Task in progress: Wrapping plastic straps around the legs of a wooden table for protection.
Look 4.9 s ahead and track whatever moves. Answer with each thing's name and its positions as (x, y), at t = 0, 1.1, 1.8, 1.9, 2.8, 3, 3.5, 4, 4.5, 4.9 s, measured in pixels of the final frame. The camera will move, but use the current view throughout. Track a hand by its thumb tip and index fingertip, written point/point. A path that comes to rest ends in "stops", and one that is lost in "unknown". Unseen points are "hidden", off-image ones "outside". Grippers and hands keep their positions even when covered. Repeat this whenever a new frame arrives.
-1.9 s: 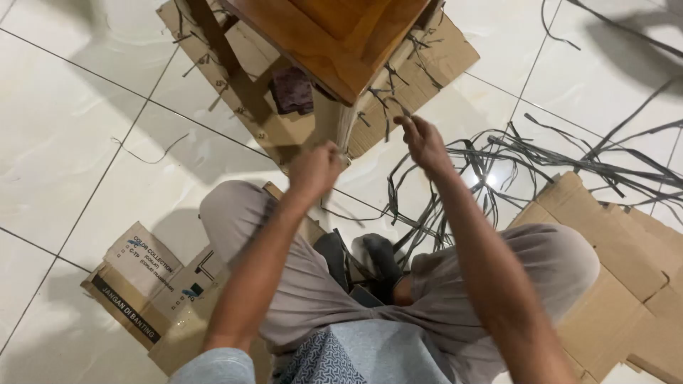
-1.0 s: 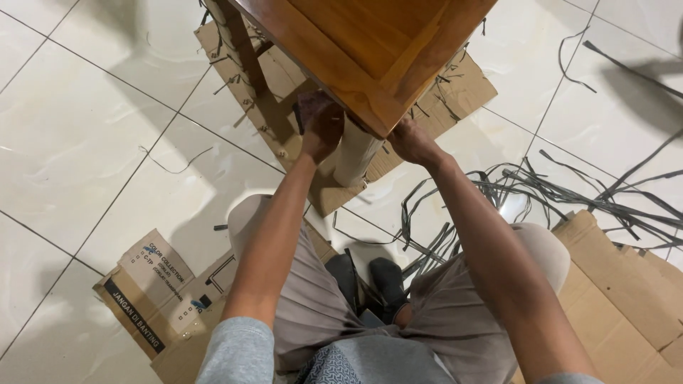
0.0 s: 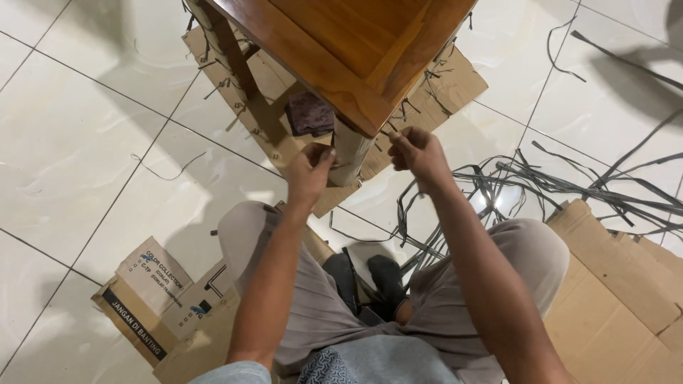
short dark gray plastic strap: (382, 132) (356, 151) (358, 155) (358, 155) (353, 150) stops
left hand: (335, 151)/(334, 154) (357, 155)/(356, 165) (362, 159)/(359, 163) (362, 160)/(359, 163) (356, 168)/(357, 159) (353, 170)/(354, 164) (354, 166)/(352, 165) (341, 151)/(351, 156) (355, 155)/(353, 158) (357, 160)/(353, 157)
right hand: (393, 134)/(393, 142) (366, 154)/(362, 156) (377, 169)/(373, 167) (375, 162)/(374, 157) (370, 164)/(365, 158) (370, 163)/(362, 155) (364, 162)/(359, 158) (365, 158)/(361, 158) (362, 157)/(366, 157) (362, 161)/(359, 154)

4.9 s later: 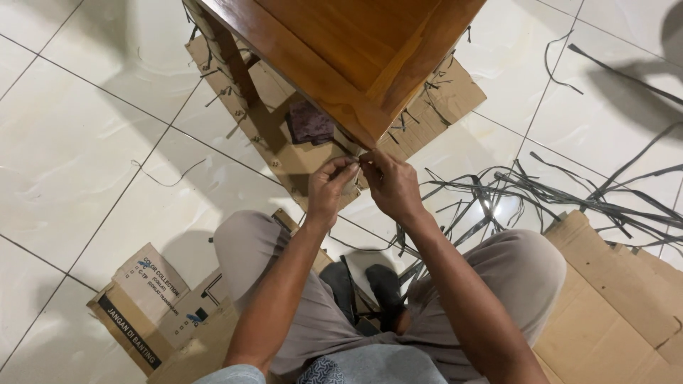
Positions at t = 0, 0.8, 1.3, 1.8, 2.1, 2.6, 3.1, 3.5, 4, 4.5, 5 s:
left hand: (360, 166)/(356, 162) (352, 168)/(347, 173) (336, 157)/(332, 161) (341, 161)/(339, 159) (344, 167)/(348, 164) (354, 173)/(352, 175) (351, 170)/(350, 170) (343, 171)/(357, 159) (350, 166)/(354, 159) stops
right hand: (365, 167)/(361, 160) (373, 167)/(371, 160) (380, 151)/(381, 151) (380, 156)/(380, 151) (375, 160)/(377, 156) (365, 167)/(361, 163) (353, 173)/(350, 166) (354, 169)/(355, 166) (354, 169)/(356, 166) (357, 162)/(361, 161) (355, 165)/(355, 159)

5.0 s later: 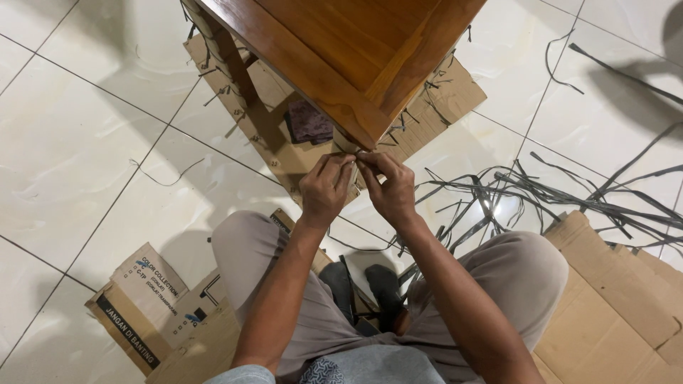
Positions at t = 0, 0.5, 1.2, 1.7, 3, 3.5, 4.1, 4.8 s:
short dark gray plastic strap: (355, 155) (355, 154) (353, 154) (352, 154) (355, 156) (355, 155) (356, 151) (358, 139)
left hand: (351, 162)/(355, 159) (352, 161)/(355, 159) (350, 161)/(354, 159) (347, 160)/(345, 156) (336, 151)/(335, 155) (347, 152)/(338, 152) (359, 154)/(342, 153) (379, 182)/(371, 182)
right hand: (358, 163)/(358, 157) (359, 162)/(357, 157) (353, 166)/(353, 160) (353, 169)/(350, 164) (365, 162)/(369, 162) (365, 163)/(368, 167) (365, 172)/(369, 174) (400, 196)/(400, 194)

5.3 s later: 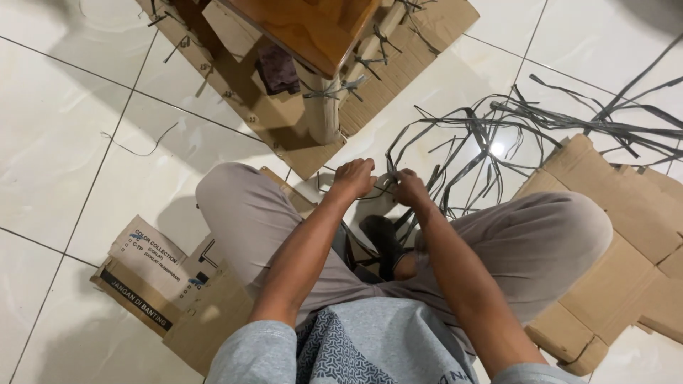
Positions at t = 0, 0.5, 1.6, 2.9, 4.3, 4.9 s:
short dark gray plastic strap: (363, 197) (367, 201) (369, 169) (357, 90) (334, 99) (330, 113)
left hand: (372, 177)/(370, 168) (370, 178)/(368, 173) (355, 165)/(364, 158) (300, 87)/(304, 77) (298, 109)/(295, 110) (309, 122)/(307, 117)
right hand: (393, 188)/(393, 177) (408, 171)/(408, 163) (377, 178)/(373, 173) (352, 93)/(347, 94) (341, 101)/(343, 105) (336, 109)/(340, 113)

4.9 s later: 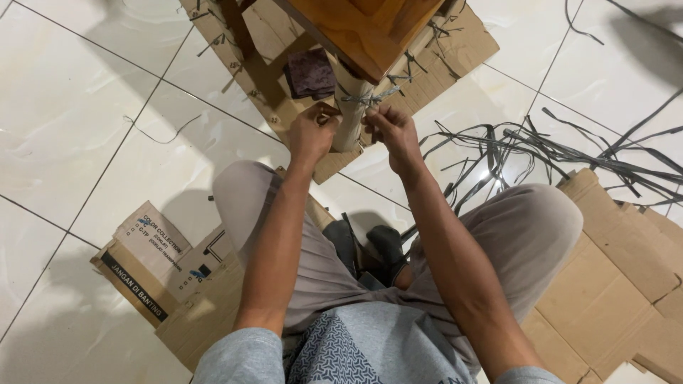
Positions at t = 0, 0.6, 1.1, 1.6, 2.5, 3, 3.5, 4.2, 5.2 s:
short dark gray plastic strap: (361, 114) (359, 118) (358, 119) (358, 121) (352, 126) (351, 122) stops
left hand: (338, 121)/(335, 116) (347, 124)/(344, 123) (346, 126)/(344, 124) (360, 125)/(354, 125) (346, 134)/(350, 130) (341, 130)/(344, 128) (347, 115)/(345, 117) (355, 120)/(353, 122) (351, 123)/(348, 125)
right hand: (367, 111)/(370, 115) (367, 115)/(371, 121) (368, 117)/(372, 122) (361, 120)/(365, 123) (355, 130)/(360, 122) (359, 127)/(353, 122) (358, 123)/(359, 122) (357, 120)/(366, 118) (357, 130)/(357, 124)

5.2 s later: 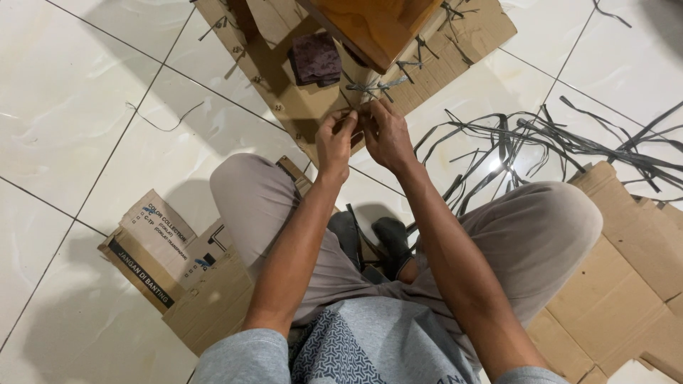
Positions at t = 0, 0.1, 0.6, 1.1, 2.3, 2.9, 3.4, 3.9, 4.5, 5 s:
left hand: (354, 113)/(351, 116) (354, 111)/(351, 117) (347, 108)/(343, 114) (339, 105)/(338, 106) (360, 112)/(357, 111) (349, 106)/(353, 109) (356, 107)/(352, 110) (358, 107)/(354, 107) (352, 105)/(356, 108) (347, 106)/(359, 108)
right hand: (361, 120)/(360, 115) (360, 121)/(359, 114) (368, 113)/(372, 110) (371, 106)/(377, 107) (363, 109)/(362, 109) (360, 111)/(359, 106) (362, 113)/(360, 106) (364, 105)/(368, 104) (358, 111)/(359, 103) (362, 102)/(359, 103)

